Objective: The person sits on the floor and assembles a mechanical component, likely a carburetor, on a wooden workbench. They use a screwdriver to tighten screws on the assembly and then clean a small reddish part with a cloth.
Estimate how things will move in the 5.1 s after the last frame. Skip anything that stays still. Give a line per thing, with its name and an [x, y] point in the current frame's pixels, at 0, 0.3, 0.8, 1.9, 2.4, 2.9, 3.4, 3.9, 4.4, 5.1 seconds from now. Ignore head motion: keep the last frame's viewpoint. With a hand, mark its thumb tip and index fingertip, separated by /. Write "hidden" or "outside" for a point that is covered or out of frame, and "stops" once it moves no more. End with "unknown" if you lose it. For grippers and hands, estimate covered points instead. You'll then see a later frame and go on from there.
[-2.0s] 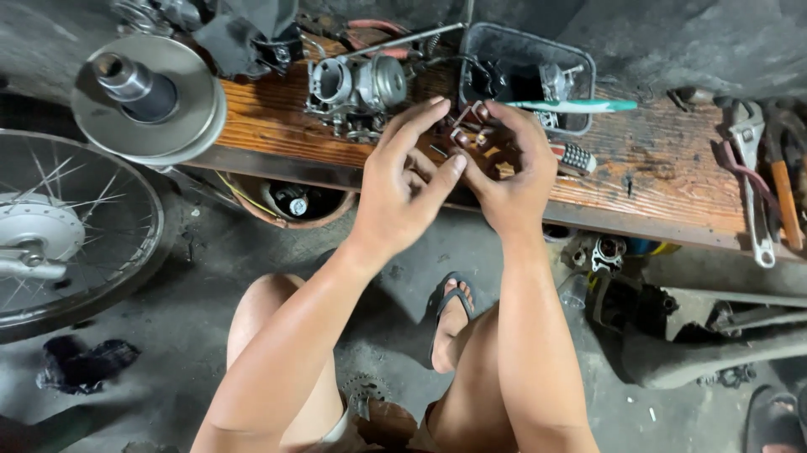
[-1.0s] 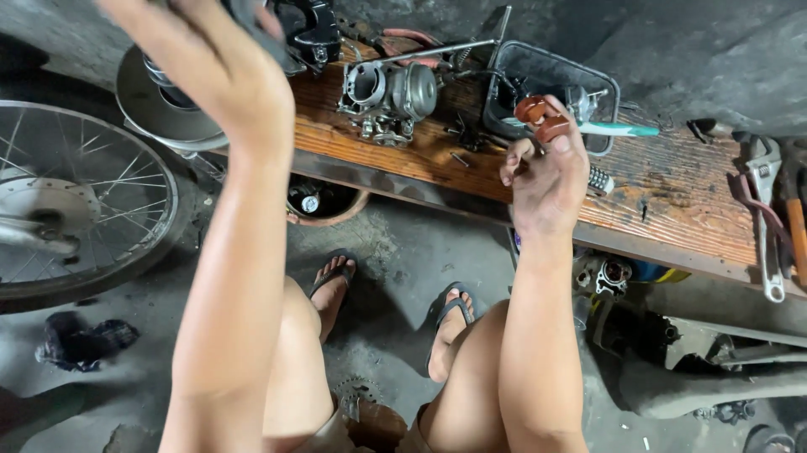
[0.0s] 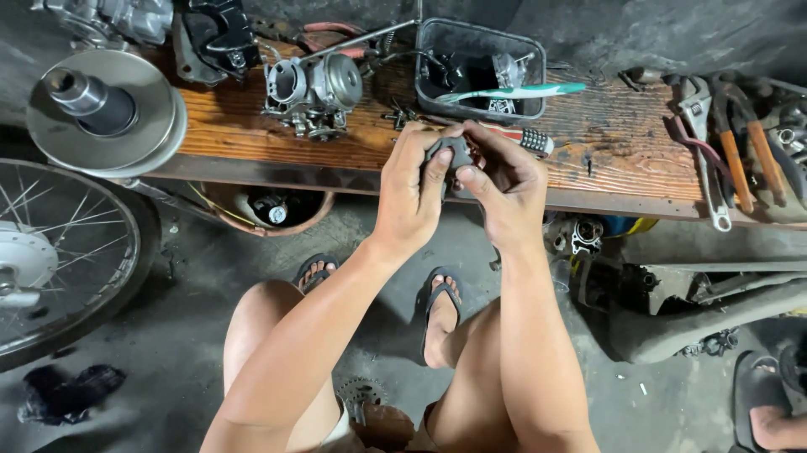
reddish-brown carburetor float: [474, 161] [468, 143] [454, 161] [449, 145] [448, 141] [450, 133] [438, 120] [440, 131] [453, 147] [441, 157]
gray cleaning cloth: [451, 154] [431, 143] [429, 139] [416, 158] [404, 176] [402, 149] [409, 156] [465, 151] [485, 144] [483, 154]
left hand: [439, 147]/[460, 136] [413, 130]/[438, 106] [424, 131]/[436, 144] [417, 132]/[435, 163] [403, 122]/[424, 117] [439, 152]/[432, 109] [430, 147]/[413, 105] [434, 149]/[423, 111] [460, 170]/[450, 129] [457, 170]/[450, 146]
right hand: [455, 170]/[472, 131] [456, 170]/[488, 124] [434, 183]/[456, 144] [445, 158]/[464, 131] [451, 157]/[472, 131] [440, 167]/[469, 117] [422, 162]/[427, 147] [482, 137]/[479, 119] [503, 124]/[496, 116] [470, 152]/[471, 124]

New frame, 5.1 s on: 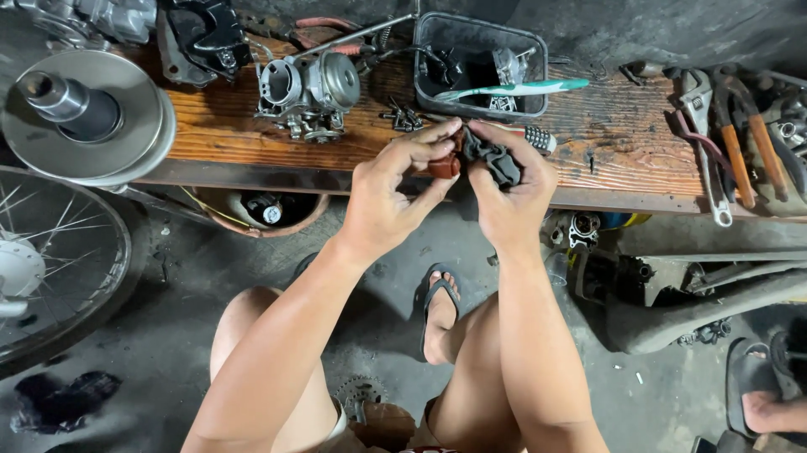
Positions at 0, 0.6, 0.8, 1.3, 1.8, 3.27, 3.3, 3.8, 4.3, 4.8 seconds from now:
reddish-brown carburetor float: [445, 161] [439, 146] [445, 150] [456, 144] [453, 149] [465, 177] [466, 176] [462, 175] [466, 158] [450, 135]
gray cleaning cloth: [489, 157] [475, 171] [482, 179] [479, 169] [476, 179] [484, 162] [486, 162] [469, 149] [498, 155] [462, 171]
left hand: [462, 174]/[454, 149] [446, 166]/[433, 161] [447, 172]/[442, 151] [447, 159]/[446, 121] [447, 150]/[458, 117] [467, 202]/[471, 135] [467, 201]/[471, 136] [449, 158]/[446, 123] [456, 162]/[462, 124] [455, 165]/[441, 116]
right hand: [474, 154]/[475, 126] [444, 166]/[467, 143] [456, 167]/[475, 150] [494, 141]/[487, 126] [444, 179]/[477, 173] [480, 151]/[472, 150] [483, 149]/[475, 148] [483, 158]/[480, 126] [514, 137]/[516, 123] [465, 159]/[468, 143]

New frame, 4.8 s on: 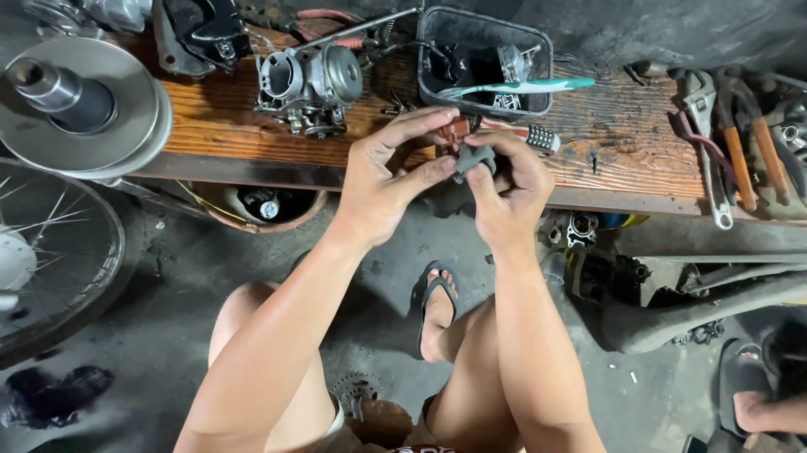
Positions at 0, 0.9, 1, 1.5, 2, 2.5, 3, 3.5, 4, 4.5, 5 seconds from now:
reddish-brown carburetor float: [454, 133] [473, 156] [467, 154] [461, 162] [475, 146] [491, 143] [490, 138] [494, 145] [474, 143] [433, 129] [426, 146]
gray cleaning cloth: [465, 170] [506, 137] [504, 148] [480, 169] [492, 168] [506, 182] [500, 182] [507, 173] [484, 180] [448, 175] [456, 159]
left hand: [458, 164]/[445, 113] [475, 189]/[470, 131] [467, 182]/[463, 129] [459, 185]/[457, 142] [467, 156]/[463, 122] [470, 130]/[484, 115] [472, 120]/[483, 109] [480, 126]/[497, 120] [462, 128]/[469, 111] [437, 139]/[443, 106] [438, 167]/[435, 120]
right hand: [469, 158]/[472, 142] [509, 130]/[508, 126] [509, 128]/[504, 120] [482, 147]/[490, 132] [503, 145]/[507, 134] [528, 148]/[532, 139] [507, 174]/[515, 162] [517, 152]/[524, 145] [499, 150]/[511, 136] [453, 159]/[462, 150] [456, 144]/[464, 134]

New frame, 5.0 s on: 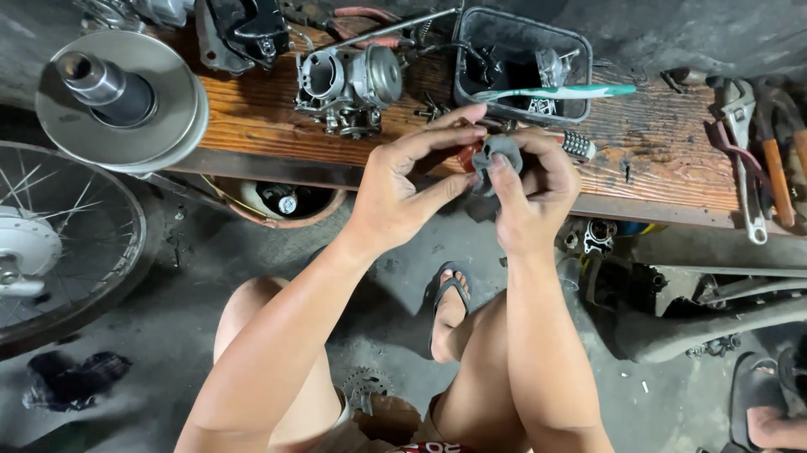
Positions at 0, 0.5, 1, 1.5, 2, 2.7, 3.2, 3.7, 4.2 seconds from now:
reddish-brown carburetor float: [470, 155] [475, 146] [490, 152] [523, 156] [516, 174] [482, 156] [488, 183] [478, 151] [459, 147]
gray cleaning cloth: [494, 167] [489, 190] [509, 185] [544, 184] [535, 153] [503, 167] [514, 172] [478, 207] [487, 208]
left hand: [481, 177]/[481, 129] [490, 175]/[480, 102] [508, 180]/[497, 113] [522, 187]/[522, 136] [514, 202]/[521, 122] [486, 185]/[467, 115] [479, 195]/[492, 134] [466, 176]/[477, 132] [465, 175]/[440, 124]
right hand: [496, 152]/[504, 143] [508, 154]/[502, 145] [536, 162]/[514, 154] [580, 163]/[590, 138] [551, 144]/[556, 140] [522, 152]/[526, 141] [517, 161]/[525, 151] [497, 169]/[485, 154] [534, 159]/[520, 157]

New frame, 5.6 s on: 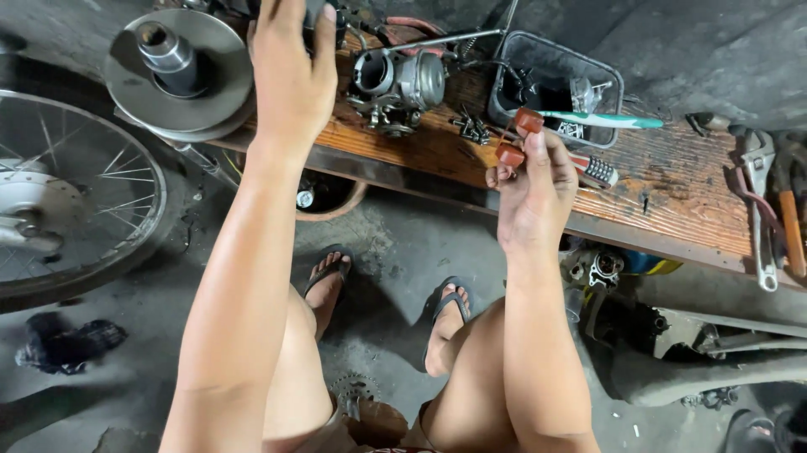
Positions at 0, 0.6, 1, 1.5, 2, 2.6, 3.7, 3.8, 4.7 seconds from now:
reddish-brown carburetor float: [518, 137] [536, 137] [529, 140] [545, 150] [551, 157] [540, 154] [538, 140] [539, 145] [555, 151]
tiny metal float needle valve: hidden hidden hidden hidden hidden hidden [516, 154] [520, 162] [540, 157]
left hand: [323, 7]/outside [323, 10]/outside [383, 44]/[372, 12] [468, 104]/[473, 102] [462, 92]/[460, 98] [440, 95]/[446, 101] [515, 158]/[517, 156] [522, 165]/[522, 154] [530, 158]/[531, 146]
right hand: [534, 139]/[528, 137] [550, 141]/[541, 141] [545, 142]/[537, 140] [564, 152]/[554, 151] [570, 160]/[561, 164] [559, 157]/[553, 154] [545, 150]/[546, 151] [549, 153]/[549, 156] [557, 168]/[552, 157]

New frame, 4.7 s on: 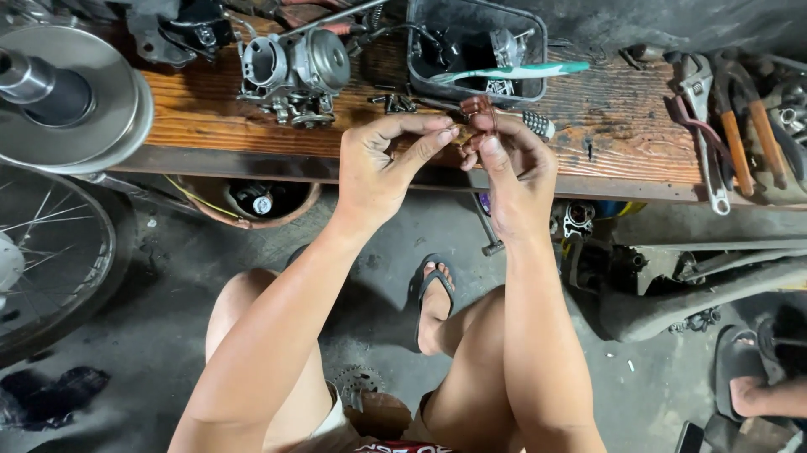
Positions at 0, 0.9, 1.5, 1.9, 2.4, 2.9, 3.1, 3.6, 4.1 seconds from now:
reddish-brown carburetor float: [478, 118] [485, 119] [470, 117] [486, 124] [506, 132] [502, 128] [493, 128] [474, 121] [463, 125]
tiny metal float needle valve: [458, 128] [442, 128] [431, 132] [455, 132] [470, 138] [465, 128] [464, 136] [448, 138] [439, 139]
left hand: [448, 131]/[447, 119] [442, 130]/[444, 123] [429, 134]/[427, 124] [455, 138]/[448, 124] [472, 142]/[458, 117] [467, 135]/[462, 120] [461, 138]/[446, 110] [444, 139]/[447, 129] [435, 140]/[435, 136]
right hand: [482, 136]/[477, 125] [467, 141]/[504, 110] [453, 137]/[488, 104] [469, 145]/[504, 114] [489, 152]/[523, 123] [481, 146]/[516, 117] [473, 147]/[506, 118] [463, 140]/[486, 122] [447, 150]/[474, 125]

